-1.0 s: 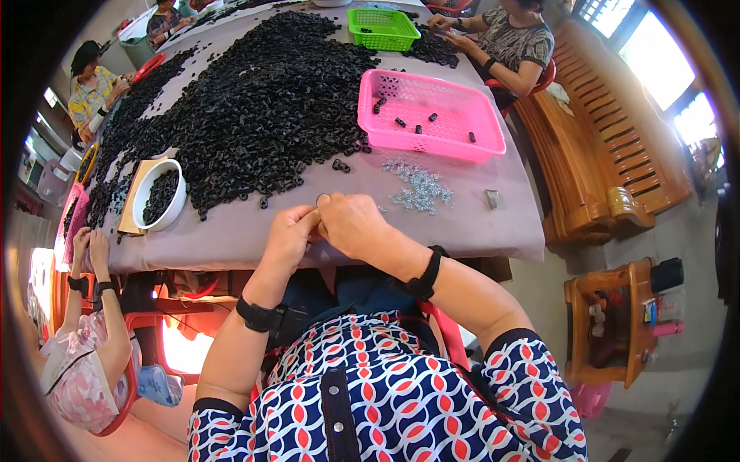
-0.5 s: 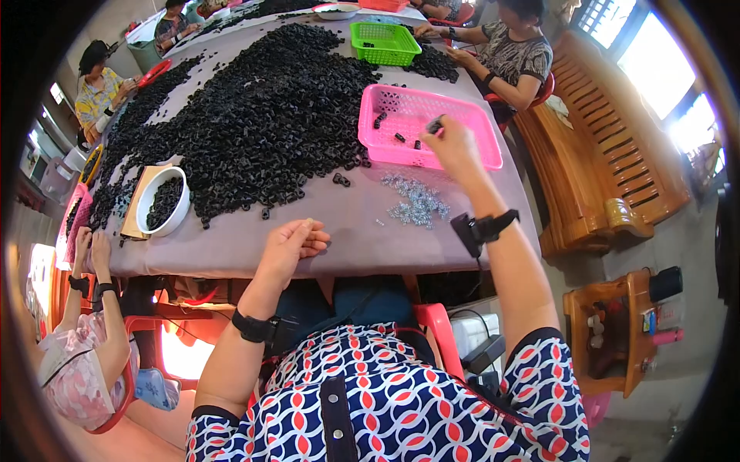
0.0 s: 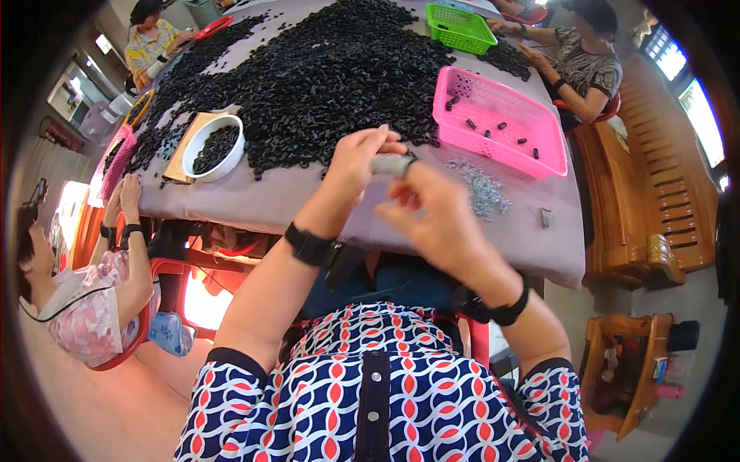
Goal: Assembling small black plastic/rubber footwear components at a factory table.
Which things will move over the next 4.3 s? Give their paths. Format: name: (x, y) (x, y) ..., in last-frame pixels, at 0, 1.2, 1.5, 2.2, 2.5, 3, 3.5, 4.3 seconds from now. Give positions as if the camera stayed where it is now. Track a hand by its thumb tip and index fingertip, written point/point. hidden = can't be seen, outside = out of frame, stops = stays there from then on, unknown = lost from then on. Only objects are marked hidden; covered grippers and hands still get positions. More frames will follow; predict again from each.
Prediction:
black camera with strap and cable: (324, 252) (384, 243) (410, 246) (386, 164) (386, 159) (373, 159) stops
black camera with strap and cable: (486, 307) (481, 320) (488, 320) (471, 255) (486, 267) (477, 250) (489, 252) (460, 248)
left hand: (383, 129)/(394, 140) (405, 178)/(411, 178) (415, 267)/(418, 232) (401, 179)/(380, 137) (395, 170)/(372, 134) (413, 177)/(389, 134) (498, 270)/(490, 243) (478, 233)/(467, 237)
right hand: (387, 209)/(393, 173) (373, 258)/(362, 226) (411, 229)/(397, 202) (397, 144)/(393, 132) (419, 153)/(413, 141) (416, 124)/(410, 114) (434, 118)/(430, 114) (458, 218)/(461, 215)

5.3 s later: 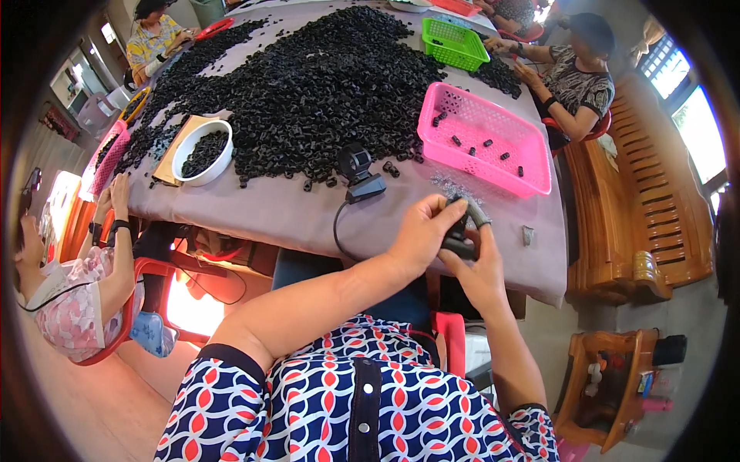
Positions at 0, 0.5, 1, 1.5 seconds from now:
black camera with strap and cable: (458, 233) (430, 212) (417, 181) (412, 182)
left hand: (459, 202)/(456, 215) (402, 177)/(409, 182) (404, 180)/(398, 170) (389, 184)/(383, 164)
right hand: (445, 253)/(467, 216) (430, 229)/(437, 203) (421, 200)/(430, 182) (470, 191)/(481, 158)

